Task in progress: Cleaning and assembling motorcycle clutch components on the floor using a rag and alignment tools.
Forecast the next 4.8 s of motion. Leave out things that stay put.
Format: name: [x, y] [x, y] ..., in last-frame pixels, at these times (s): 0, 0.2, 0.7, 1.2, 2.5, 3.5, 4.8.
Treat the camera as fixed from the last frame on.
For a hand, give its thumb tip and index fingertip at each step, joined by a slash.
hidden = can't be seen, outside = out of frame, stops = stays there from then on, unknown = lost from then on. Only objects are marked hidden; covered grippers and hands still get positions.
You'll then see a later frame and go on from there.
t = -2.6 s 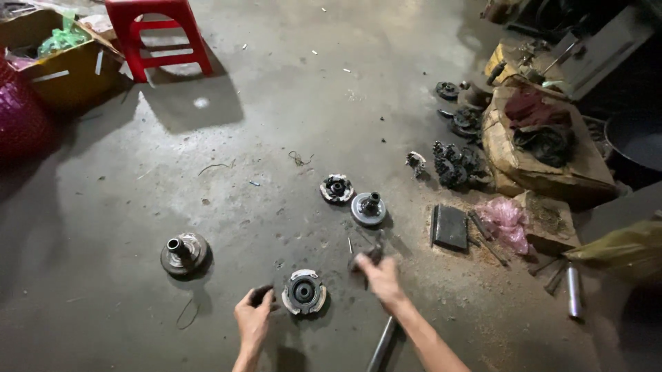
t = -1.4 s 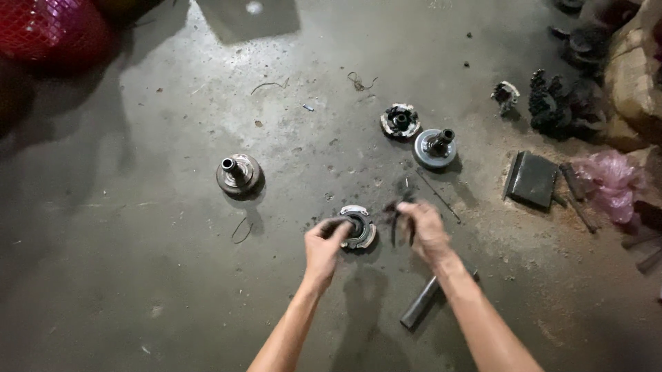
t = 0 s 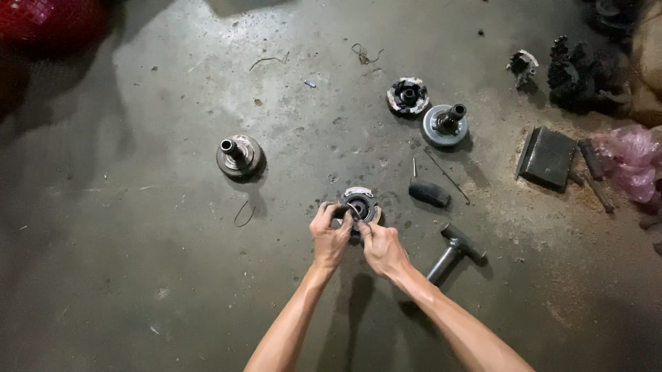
metal pliers: [361, 223] [363, 222] [394, 220] [395, 220] [384, 195] [381, 198] [385, 241]
black-handled pick tool: [340, 211] [344, 211] [323, 217] [317, 210] hidden hidden hidden
left hand: [348, 211]/[347, 210] [350, 212]/[350, 211] [338, 217]/[335, 219] [322, 215]/[316, 214] [357, 220]/[351, 212] [352, 226]/[352, 216] [362, 218]/[355, 226]
right hand: [363, 225]/[365, 243] [363, 226]/[364, 244] [392, 227]/[393, 239] [393, 228]/[391, 242] [366, 216]/[380, 214] [367, 217]/[380, 216] [381, 247]/[386, 254]

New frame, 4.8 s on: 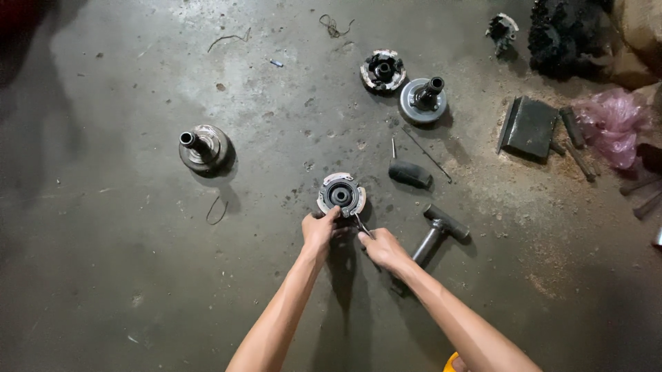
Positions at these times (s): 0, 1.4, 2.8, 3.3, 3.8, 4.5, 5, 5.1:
metal pliers: [364, 229] [359, 222] [367, 194] [360, 186] [350, 198] [343, 202] [355, 204] [374, 194]
black-handled pick tool: hidden [321, 216] [293, 159] [289, 152] [308, 189] [319, 192] [297, 190] [294, 190]
left hand: [339, 206]/[332, 215] [338, 222]/[325, 220] [295, 167]/[297, 161] [295, 158]/[294, 153] [325, 188]/[322, 184] [330, 192]/[329, 189] [310, 198]/[309, 195] [295, 201]/[297, 201]
right hand: [360, 237]/[366, 242] [352, 230]/[357, 237] [371, 192]/[366, 208] [362, 186]/[357, 204] [349, 198]/[350, 219] [345, 204]/[349, 224] [357, 209]/[357, 229] [377, 201]/[373, 221]

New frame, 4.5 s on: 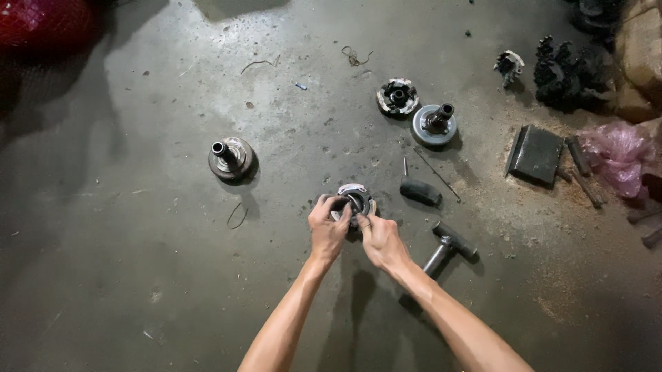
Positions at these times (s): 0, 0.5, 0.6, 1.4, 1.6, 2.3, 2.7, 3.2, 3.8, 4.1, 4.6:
metal pliers: [360, 215] [371, 219] [388, 210] [393, 228] [392, 231] [380, 236] [376, 229] [376, 229] [373, 230] stops
black-handled pick tool: [338, 204] [316, 205] [312, 205] [333, 218] [333, 218] [333, 218] [333, 218] [333, 218] [315, 209] [338, 206] hidden
left hand: [348, 204]/[347, 201] [328, 213]/[327, 210] [313, 216]/[314, 216] [365, 220]/[343, 220] [359, 203]/[348, 216] [357, 209]/[348, 217] [359, 208]/[350, 217] [346, 215]/[343, 218] [320, 215]/[314, 209] [351, 213]/[346, 213] [355, 207]/[355, 207]
right hand: [362, 216]/[364, 236] [372, 224]/[371, 243] [391, 217]/[387, 236] [394, 237]/[393, 251] [389, 238]/[394, 255] [380, 243]/[381, 259] [373, 237]/[377, 251] [372, 237]/[376, 247] [370, 239]/[371, 248] stops

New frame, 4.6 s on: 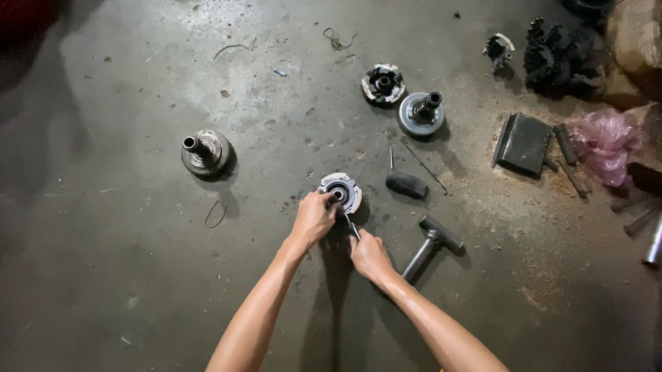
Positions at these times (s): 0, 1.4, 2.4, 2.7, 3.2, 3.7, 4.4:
metal pliers: [353, 228] [348, 259] [348, 218] [349, 217] [372, 217] [389, 220] [363, 228]
black-handled pick tool: hidden [304, 168] [320, 206] [323, 209] [297, 205] hidden hidden
left hand: [336, 207]/[336, 207] [299, 175]/[306, 169] [333, 206]/[334, 203] [336, 207]/[335, 207] [299, 212]/[301, 209] [341, 225]/[343, 178] [338, 222]/[331, 181]
right hand: [354, 237]/[354, 244] [352, 263]/[359, 280] [347, 225]/[354, 241] [348, 224]/[351, 236] [375, 224]/[372, 242] [384, 229]/[383, 243] [362, 238]/[367, 251]

